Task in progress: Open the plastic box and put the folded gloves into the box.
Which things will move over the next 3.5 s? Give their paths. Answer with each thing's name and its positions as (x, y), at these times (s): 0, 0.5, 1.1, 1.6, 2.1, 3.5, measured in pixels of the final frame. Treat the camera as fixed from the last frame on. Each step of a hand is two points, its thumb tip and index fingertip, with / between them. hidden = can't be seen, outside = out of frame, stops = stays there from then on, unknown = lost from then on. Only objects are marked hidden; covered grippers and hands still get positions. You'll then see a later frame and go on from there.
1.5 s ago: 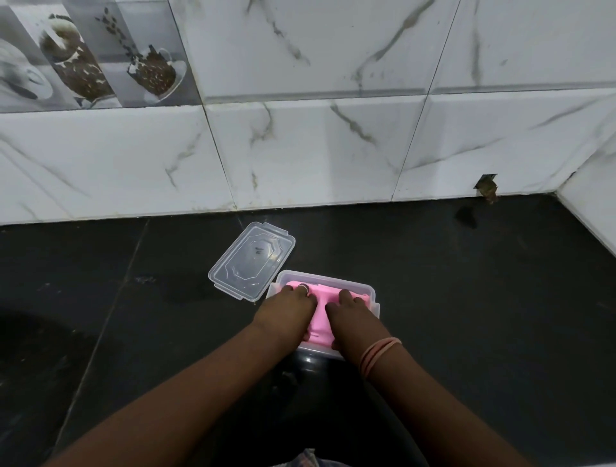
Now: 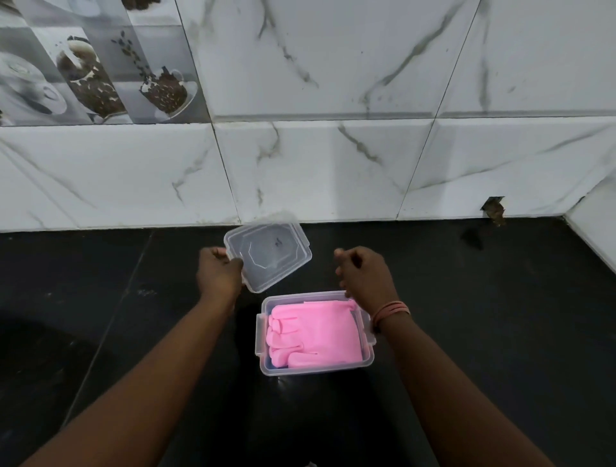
clear plastic lid: (269, 252) (306, 299) (313, 330) (312, 329) (312, 329) (319, 234)
clear plastic box: (315, 333) (315, 333) (313, 335) (313, 334) (312, 332) (319, 239)
folded pink gloves: (314, 334) (314, 334) (314, 334) (314, 334) (313, 331) (319, 235)
left hand: (238, 260)/(230, 253) (248, 319)/(264, 295) (262, 334)/(266, 299) (262, 328)/(262, 296) (258, 285)/(263, 315) (279, 239)/(275, 243)
right hand: (338, 250)/(340, 265) (362, 294)/(353, 286) (361, 318)/(365, 311) (358, 304)/(365, 312) (357, 299)/(346, 310) (354, 227)/(355, 238)

